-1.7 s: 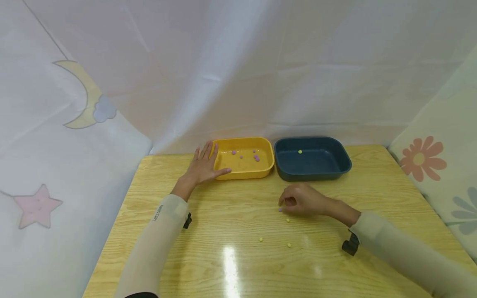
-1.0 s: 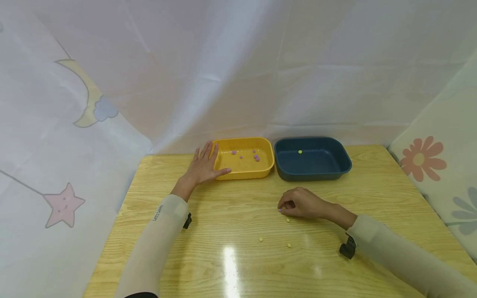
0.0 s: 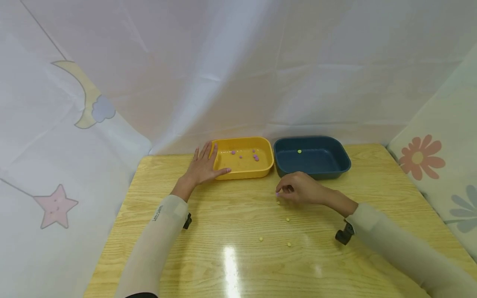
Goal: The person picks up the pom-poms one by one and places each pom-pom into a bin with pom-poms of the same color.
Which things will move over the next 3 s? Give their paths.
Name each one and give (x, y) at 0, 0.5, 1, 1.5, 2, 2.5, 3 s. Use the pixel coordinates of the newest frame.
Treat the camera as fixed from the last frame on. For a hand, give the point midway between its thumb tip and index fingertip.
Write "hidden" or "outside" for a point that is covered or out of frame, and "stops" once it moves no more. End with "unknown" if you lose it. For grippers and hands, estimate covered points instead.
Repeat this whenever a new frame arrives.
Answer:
small purple pom-pom: (277, 195) (272, 178) (266, 165) (263, 154) (263, 146) stops
right hand: (283, 195) (277, 180) (270, 166) (267, 154) (267, 146) stops

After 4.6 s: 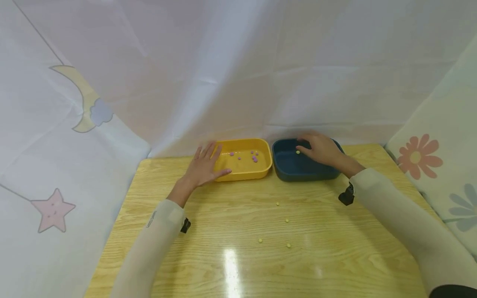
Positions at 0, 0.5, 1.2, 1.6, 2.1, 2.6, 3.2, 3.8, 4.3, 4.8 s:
small yellow pom-pom: (260, 240) (260, 240) (260, 240) (260, 240) (260, 240) (260, 240) (261, 241) (264, 241) (267, 229) (272, 195)
left hand: (230, 158) (243, 171) (255, 203) (257, 222) (261, 238) (264, 242) (266, 244) (269, 243) (272, 231) (276, 199)
right hand: (303, 146) (317, 147) (332, 152) stops

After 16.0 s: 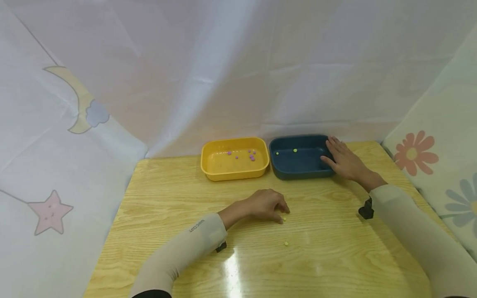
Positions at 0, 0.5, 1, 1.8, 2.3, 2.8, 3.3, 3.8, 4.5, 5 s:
small yellow pom-pom: (285, 219) (285, 218) (287, 218) (290, 194) (288, 173) (284, 160) (283, 151) (294, 153) stops
left hand: (291, 219) (292, 221) (293, 220) (296, 196) (293, 175) (289, 162) (288, 152) (286, 148) (289, 152) (296, 171)

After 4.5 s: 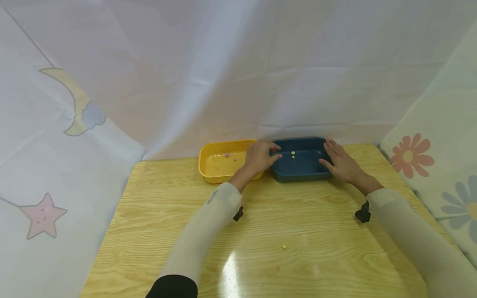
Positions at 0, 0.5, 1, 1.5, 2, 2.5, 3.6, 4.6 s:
small yellow pom-pom: (284, 247) (284, 247) (284, 247) (284, 247) (284, 247) (284, 246) (286, 239) (289, 176)
left hand: (287, 154) (294, 173) (295, 204) (288, 237) (287, 246) (288, 248) (290, 240) (294, 179)

